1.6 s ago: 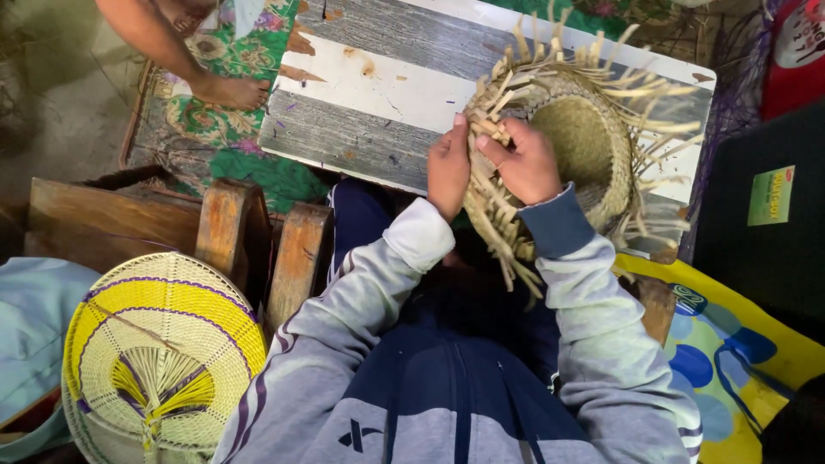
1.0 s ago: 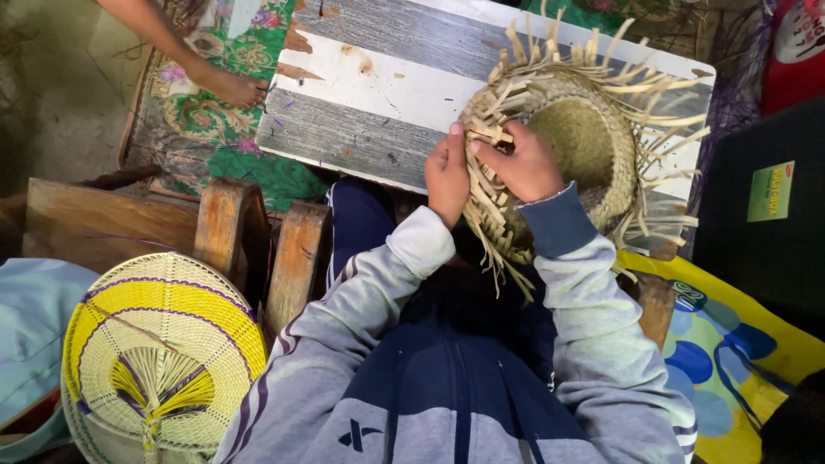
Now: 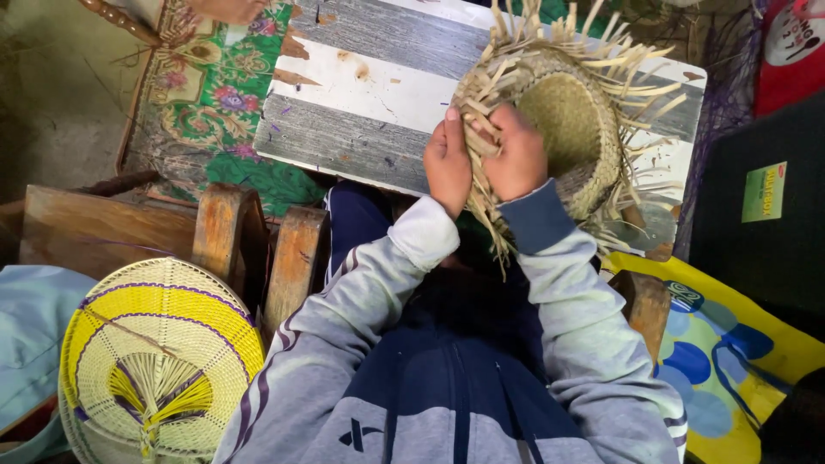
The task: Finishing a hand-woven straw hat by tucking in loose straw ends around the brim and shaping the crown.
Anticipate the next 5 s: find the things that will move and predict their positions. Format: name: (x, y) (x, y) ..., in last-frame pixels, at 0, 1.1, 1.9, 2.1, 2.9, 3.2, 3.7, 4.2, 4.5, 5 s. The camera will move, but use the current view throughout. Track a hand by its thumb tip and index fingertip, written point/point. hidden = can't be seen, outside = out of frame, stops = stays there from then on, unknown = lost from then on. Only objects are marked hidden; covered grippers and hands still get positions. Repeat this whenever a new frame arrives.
woven straw hat: (547, 135) (540, 139) (553, 137) (553, 133) (550, 138) (553, 138) (546, 144) (545, 154) stops
left hand: (453, 108)/(474, 126) (448, 120)/(470, 132) (474, 101)/(501, 123) (477, 101)/(501, 124) (458, 98)/(483, 111) (470, 95)/(496, 118) (486, 93)/(511, 135) (472, 83)/(499, 115) (506, 91)/(510, 98) (497, 96)/(524, 117)
right hand: (473, 123)/(487, 125) (467, 148)/(497, 151) (495, 123)/(504, 133) (505, 110)/(508, 124) (494, 124)/(489, 133) (501, 140)/(501, 138) (496, 141)/(496, 152) (492, 147)/(490, 160) (509, 132)/(503, 154) (520, 129)/(507, 147)

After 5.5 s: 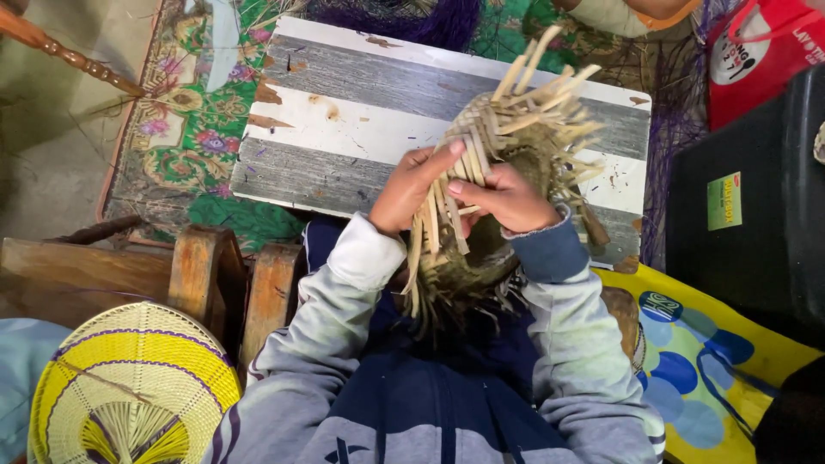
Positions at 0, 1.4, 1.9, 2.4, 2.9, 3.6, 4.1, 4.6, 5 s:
woven straw hat: (496, 178) (433, 73) (406, 128) (389, 83) (434, 93) (425, 112) (424, 112) (428, 113) (417, 115)
left hand: (463, 147)/(472, 170) (491, 142)/(517, 123) (452, 236)/(445, 208) (410, 146)/(413, 135) (415, 187)/(432, 169) (452, 198)/(458, 191) (463, 212)/(458, 178) (458, 218)/(460, 180) (465, 230)/(460, 174)
right hand: (449, 185)/(448, 193) (561, 134)/(558, 144) (499, 179)/(494, 177) (502, 141)/(454, 185) (470, 163)/(474, 126) (474, 154)/(475, 151) (463, 192)/(468, 160) (461, 196)/(466, 176) (473, 182)/(468, 156)

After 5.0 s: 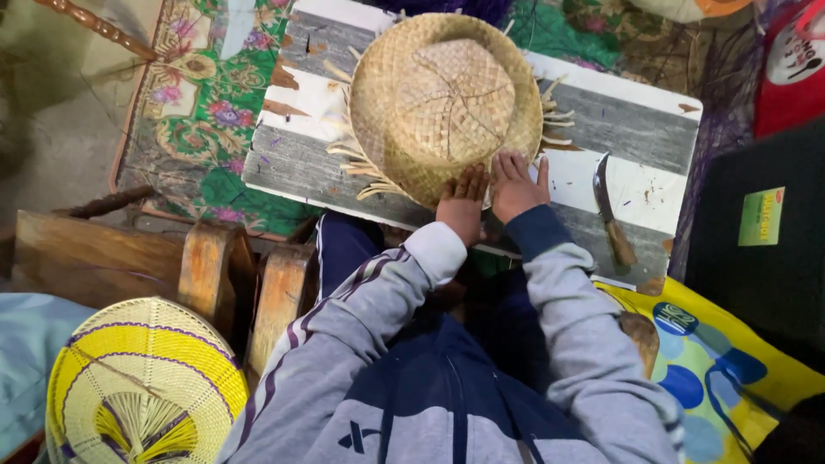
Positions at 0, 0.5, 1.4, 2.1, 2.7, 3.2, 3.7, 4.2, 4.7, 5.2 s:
woven straw hat: (446, 108) (437, 116) (438, 120) (442, 127) (431, 151) (429, 147) (435, 139) (432, 145) (448, 138) (465, 146)
left hand: (485, 235)/(486, 176) (495, 240)/(488, 175) (495, 244)/(481, 185) (492, 214)/(495, 184) (494, 255)/(494, 204) (505, 255)/(493, 200) (504, 251)/(494, 199) (479, 262)/(485, 203) (484, 262)/(489, 208) (382, 127)/(372, 119)
right hand: (499, 185)/(496, 157) (513, 180)/(500, 151) (516, 220)/(499, 186) (507, 206)/(496, 170) (511, 217)/(500, 189) (510, 235)/(499, 202) (515, 212)/(502, 180) (498, 231)/(484, 221) (505, 244)/(486, 228) (513, 246)/(498, 231)

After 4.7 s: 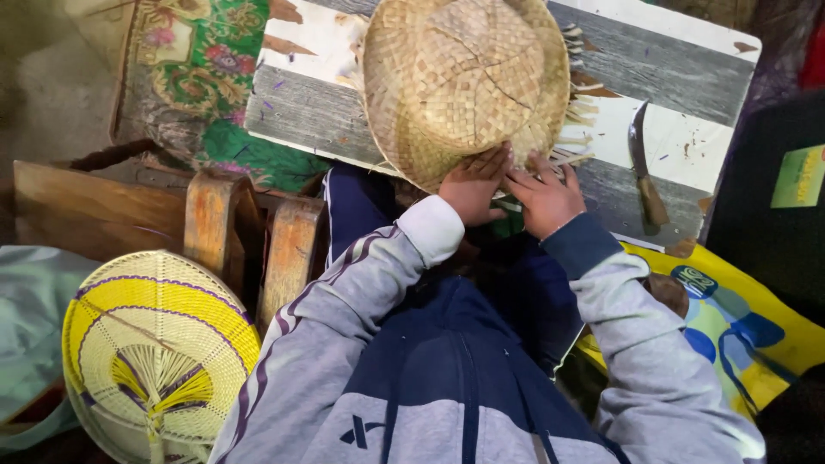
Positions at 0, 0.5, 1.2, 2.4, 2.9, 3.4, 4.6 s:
woven straw hat: (467, 77) (486, 86) (483, 86) (474, 98) stops
small brown glass bottle: hidden (338, 6) hidden (550, 138) (546, 149) (567, 117) (543, 128)
left hand: (500, 218)/(509, 158) (394, 60)/(383, 51) (387, 39)/outside (503, 201)/(509, 177) (509, 199)/(509, 172) stops
right hand: (524, 198)/(505, 181) (533, 200)/(517, 183) (539, 153)/(548, 103) (540, 143)/(536, 143) (536, 163)/(532, 151) (562, 126)/(586, 77) (537, 136)/(556, 99)

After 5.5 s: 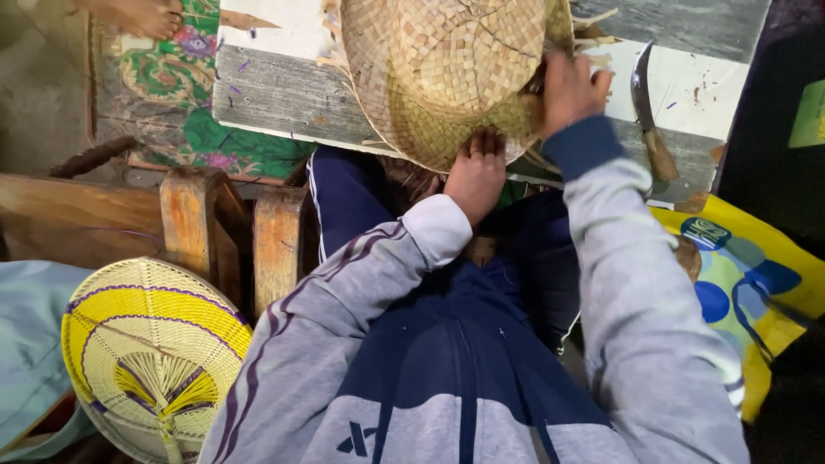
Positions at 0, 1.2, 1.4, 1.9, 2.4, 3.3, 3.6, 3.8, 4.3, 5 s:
small brown glass bottle: (539, 80) (525, 102) (535, 65) (539, 69) (526, 124) (527, 106) (520, 104) (520, 108) (527, 110) (522, 120)
left hand: (497, 162)/(500, 132) (502, 158)/(503, 137) (499, 157)/(502, 128) (496, 157)/(504, 133) (498, 165)/(502, 143) (497, 168)/(499, 139) (498, 164)/(501, 134) (498, 164)/(501, 136) (497, 160)/(501, 137) (488, 177)/(490, 156)
right hand: (523, 98)/(551, 57) (515, 124)/(533, 82) (519, 87)/(548, 50) (515, 82)/(552, 51) (507, 144)/(534, 104) (514, 120)/(538, 92) (499, 117)/(534, 96) (498, 122)/(535, 95) (516, 129)/(540, 91) (507, 131)/(534, 103)

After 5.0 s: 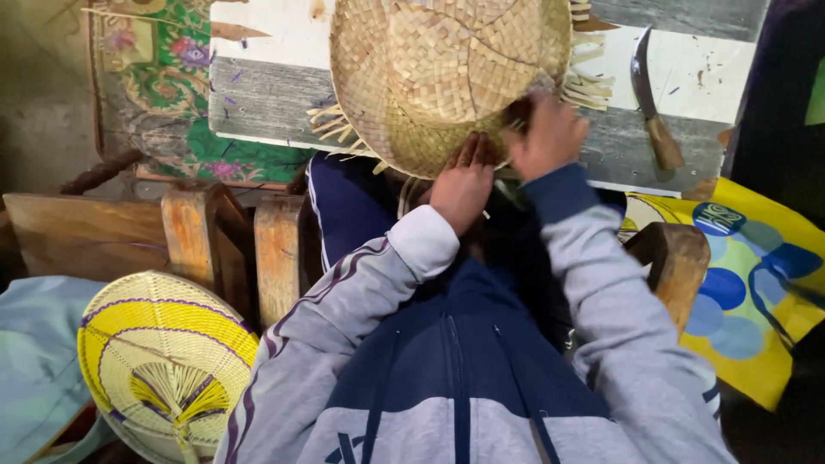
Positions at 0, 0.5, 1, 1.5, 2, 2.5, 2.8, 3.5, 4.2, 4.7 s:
woven straw hat: (451, 62) (457, 63) (457, 67) (455, 72) (451, 68) (456, 70) (443, 77) (455, 61) (438, 76) (442, 82)
small brown glass bottle: (520, 115) (516, 129) (514, 125) (513, 119) (513, 116) (518, 137) (549, 83) (538, 86) (545, 69) (552, 72)
left hand: (489, 174)/(490, 153) (489, 171)/(494, 146) (494, 174)/(493, 148) (490, 174)/(493, 145) (494, 173)/(493, 151) (494, 172)/(496, 145) (488, 173)/(496, 143) (472, 169)/(473, 140) (479, 180)/(491, 149) (482, 179)/(488, 154)
right hand: (504, 127)/(531, 96) (500, 144)/(529, 110) (494, 140)/(527, 106) (493, 130)/(529, 95) (493, 124)/(529, 93) (498, 148)/(529, 121) (546, 106)/(564, 58) (516, 95)/(555, 78) (533, 91)/(556, 55) (540, 89)/(567, 53)

